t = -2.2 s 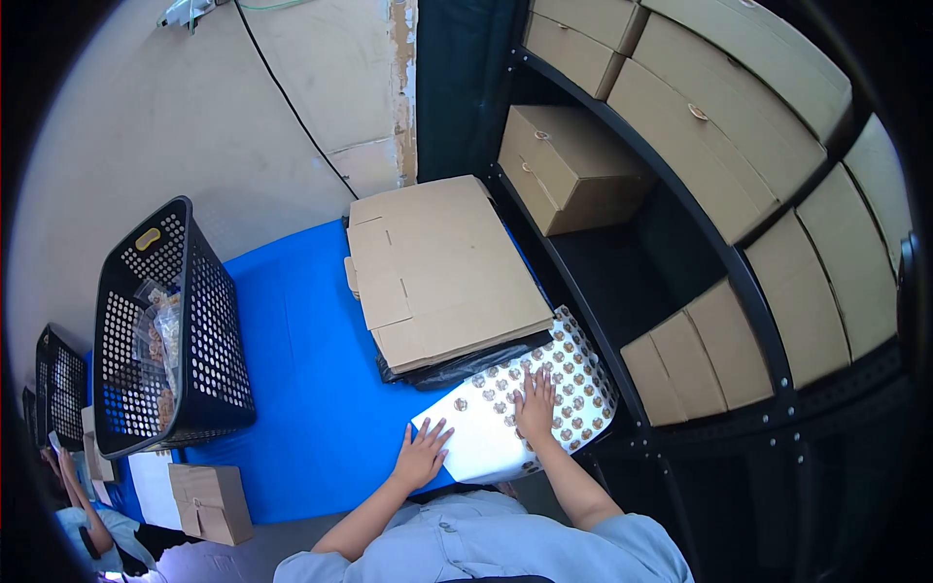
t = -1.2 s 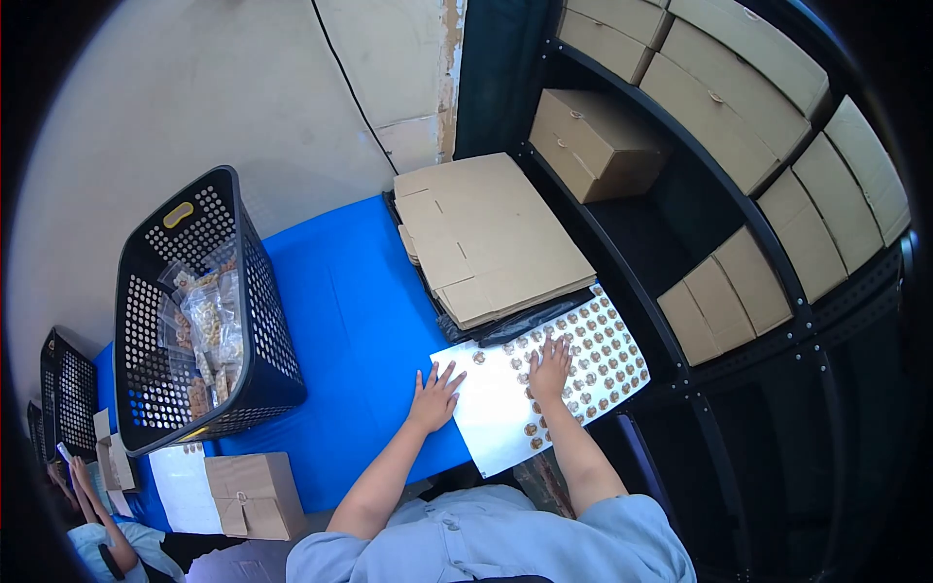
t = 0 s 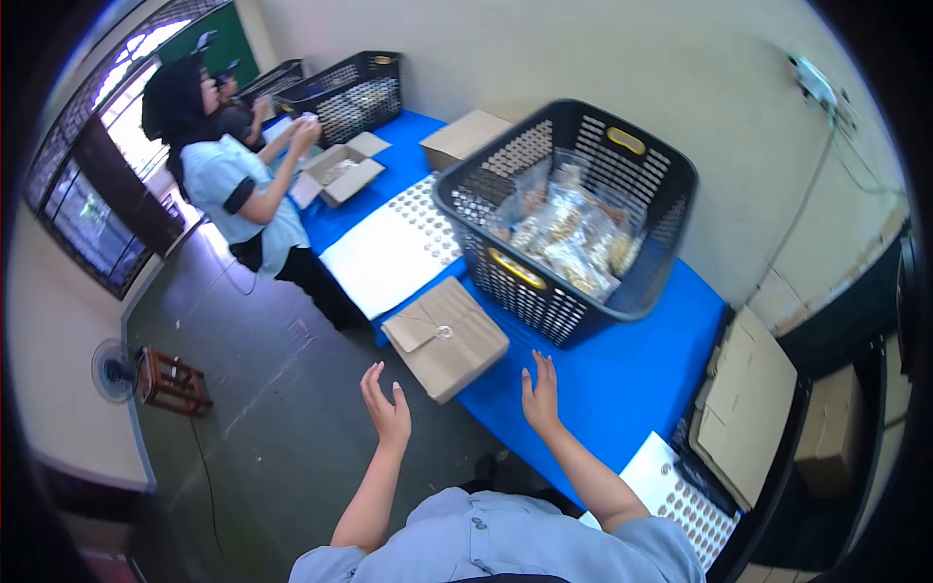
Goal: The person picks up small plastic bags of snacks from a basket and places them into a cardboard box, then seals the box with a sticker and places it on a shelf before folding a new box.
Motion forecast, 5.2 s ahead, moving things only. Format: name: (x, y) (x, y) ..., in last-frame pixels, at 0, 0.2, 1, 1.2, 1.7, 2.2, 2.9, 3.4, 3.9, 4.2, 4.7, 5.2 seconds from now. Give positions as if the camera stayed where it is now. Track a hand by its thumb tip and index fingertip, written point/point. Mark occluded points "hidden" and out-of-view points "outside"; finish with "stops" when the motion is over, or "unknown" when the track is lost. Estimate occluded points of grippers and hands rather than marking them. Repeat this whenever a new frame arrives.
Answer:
sticker-sealed cardboard box with creased flaps: (445, 340) (445, 340) (470, 403) (488, 433) (574, 486) outside hidden hidden hidden hidden hidden hidden
left hand: (399, 386)/(387, 367) (390, 386)/(380, 370) (450, 437)/(425, 420) (458, 465)/(438, 431) (524, 497)/(531, 454) outside unknown
right hand: (529, 373)/(538, 353) (511, 339)/(518, 326) (534, 398)/(530, 403) (550, 420)/(540, 421) (639, 510)/(642, 486) outside unknown

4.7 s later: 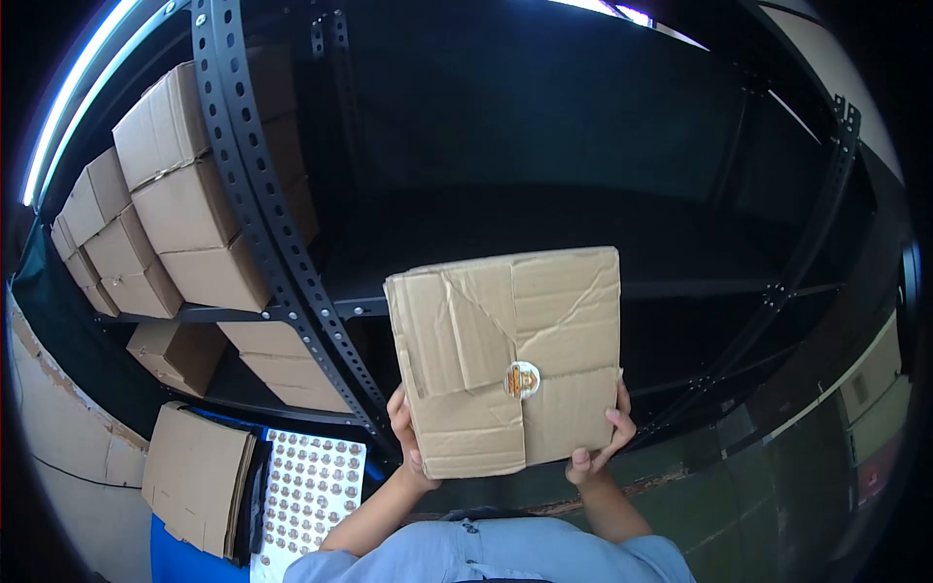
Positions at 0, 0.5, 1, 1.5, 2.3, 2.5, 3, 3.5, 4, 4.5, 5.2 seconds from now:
sticker-sealed cardboard box with creased flaps: (507, 361) (646, 319) (613, 370) (463, 423) (431, 357) (426, 355) (424, 356) (424, 357) (415, 356) stops
stack of three plain cardboard boxes: (289, 364) (289, 364) (289, 364) (289, 364) (289, 364) (289, 364) (285, 363) (294, 360) (296, 358) (300, 360) (261, 397)
left hand: (430, 445)/(416, 390) (565, 424)/(558, 340) (530, 505)/(513, 427) (432, 466)/(405, 441) (296, 421)/(277, 415) (285, 389)/(262, 390) (249, 380)/(265, 367) (257, 354)/(273, 347) (262, 353)/(278, 351) (271, 371)/(286, 367) (210, 348)/(184, 346)
right hand: (575, 452)/(608, 408) (696, 427)/(733, 368) (668, 465)/(707, 406) (510, 443)/(518, 414) (463, 396)/(463, 370) (458, 391)/(457, 365) (458, 391)/(457, 365) (458, 391)/(456, 366) (447, 386)/(444, 362) stops

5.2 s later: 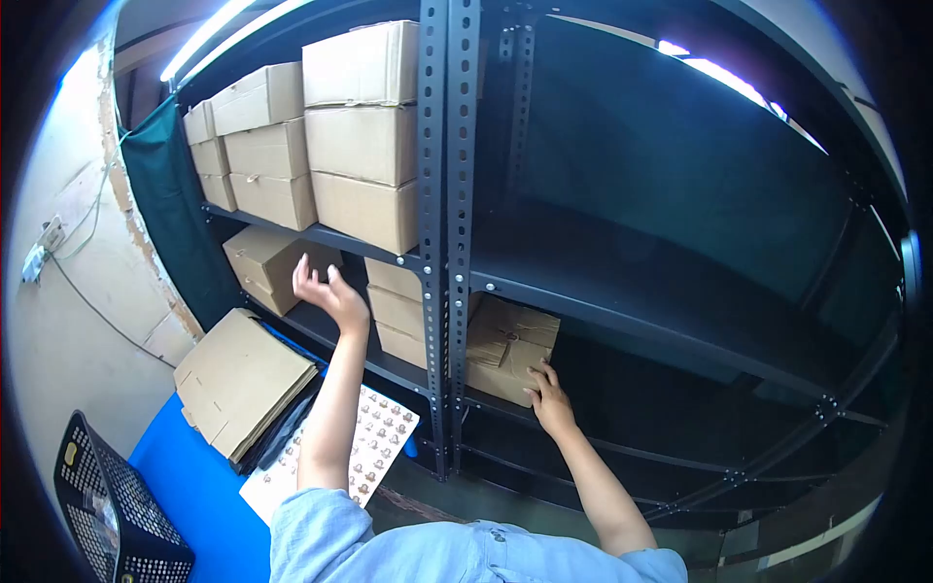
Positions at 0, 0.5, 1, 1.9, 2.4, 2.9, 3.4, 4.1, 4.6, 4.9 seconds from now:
sticker-sealed cardboard box with creased flaps: (510, 347) (510, 347) (525, 396) (581, 296) (585, 263) (558, 236) (544, 222) (532, 212) stops
left hand: (333, 269)/(308, 257) (487, 402)/(497, 387) (484, 397)/(457, 371) (422, 414)/(433, 280) (549, 282)/(536, 219) (338, 191)/(303, 181) (377, 197)/(314, 181) (386, 196)/(327, 174) (426, 213)/(418, 194) (470, 254)/(461, 216)
right hand: (529, 391)/(531, 371) (519, 363)/(545, 354) (552, 417)/(568, 400) (600, 450)/(659, 409) (642, 305)/(672, 277) (603, 261)/(637, 239) (583, 238)/(615, 219) (565, 228)/(594, 208) (569, 233)/(590, 204) (587, 238)/(596, 211)

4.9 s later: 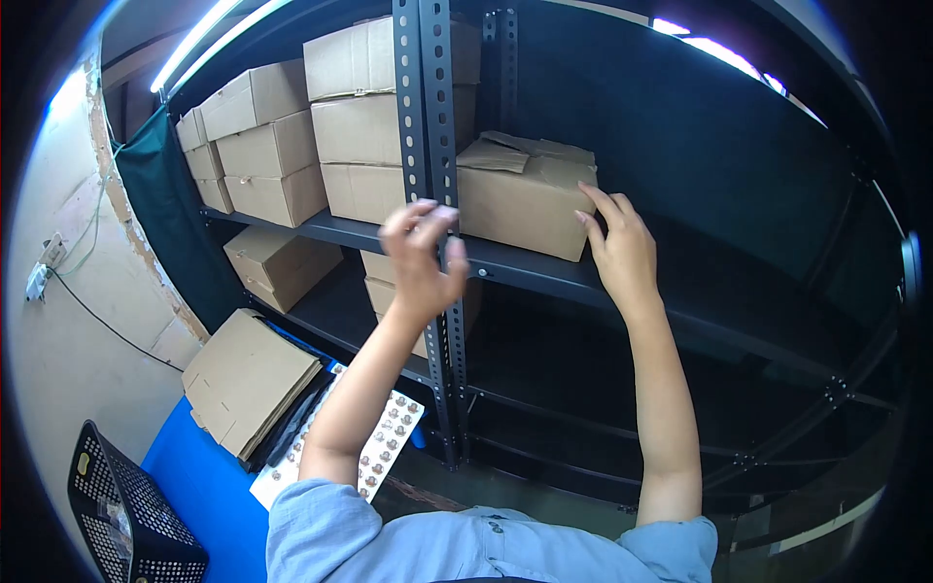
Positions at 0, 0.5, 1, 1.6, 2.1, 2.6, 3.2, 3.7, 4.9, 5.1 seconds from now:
left hand: (456, 239)/(444, 202) (512, 195)/(464, 157) (529, 227)/(480, 178) (565, 228)/(544, 173) (557, 219)/(546, 177) (511, 310)/(506, 281) (364, 278)/(354, 263) (351, 265)/(354, 255) (350, 288)/(370, 286) (354, 290)/(370, 287)
right hand: (577, 217)/(586, 189) (597, 214)/(613, 195) (598, 223)/(610, 196) (588, 221)/(600, 195) (587, 223)/(597, 198) (592, 241)/(606, 203) (483, 316)/(482, 297) (460, 301)/(450, 298) (473, 319)/(467, 312) (471, 318)/(468, 310)

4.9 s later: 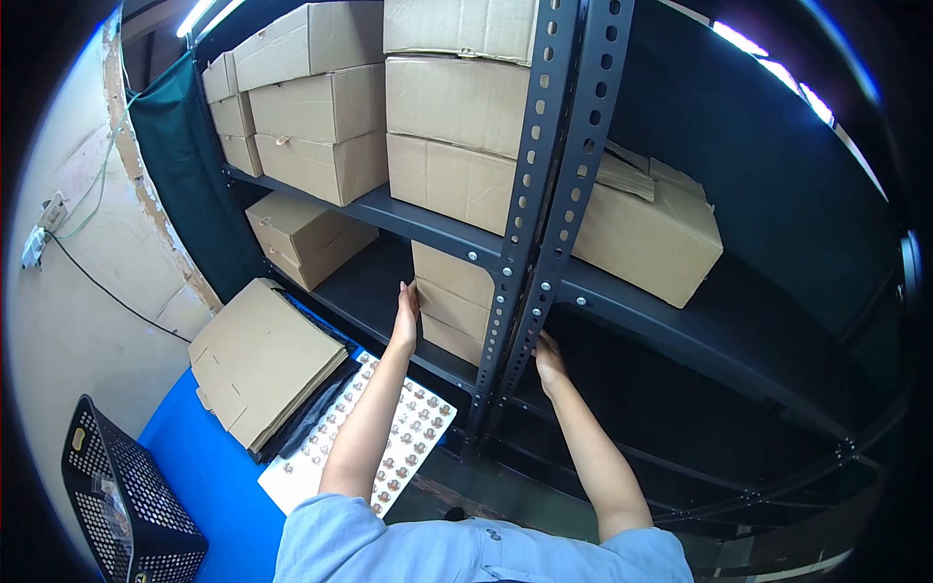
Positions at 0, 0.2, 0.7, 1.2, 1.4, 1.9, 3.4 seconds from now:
left hand: (400, 282)/(419, 278) (403, 283)/(417, 279) (408, 301)/(427, 302) (413, 306)/(421, 302) (412, 306)/(416, 301) (414, 308)/(422, 299) (404, 310)/(426, 306)
right hand: (533, 332)/(525, 322) (531, 331)/(526, 319) (523, 348)/(510, 346) (516, 352)/(507, 350) (519, 350)/(509, 345) stops

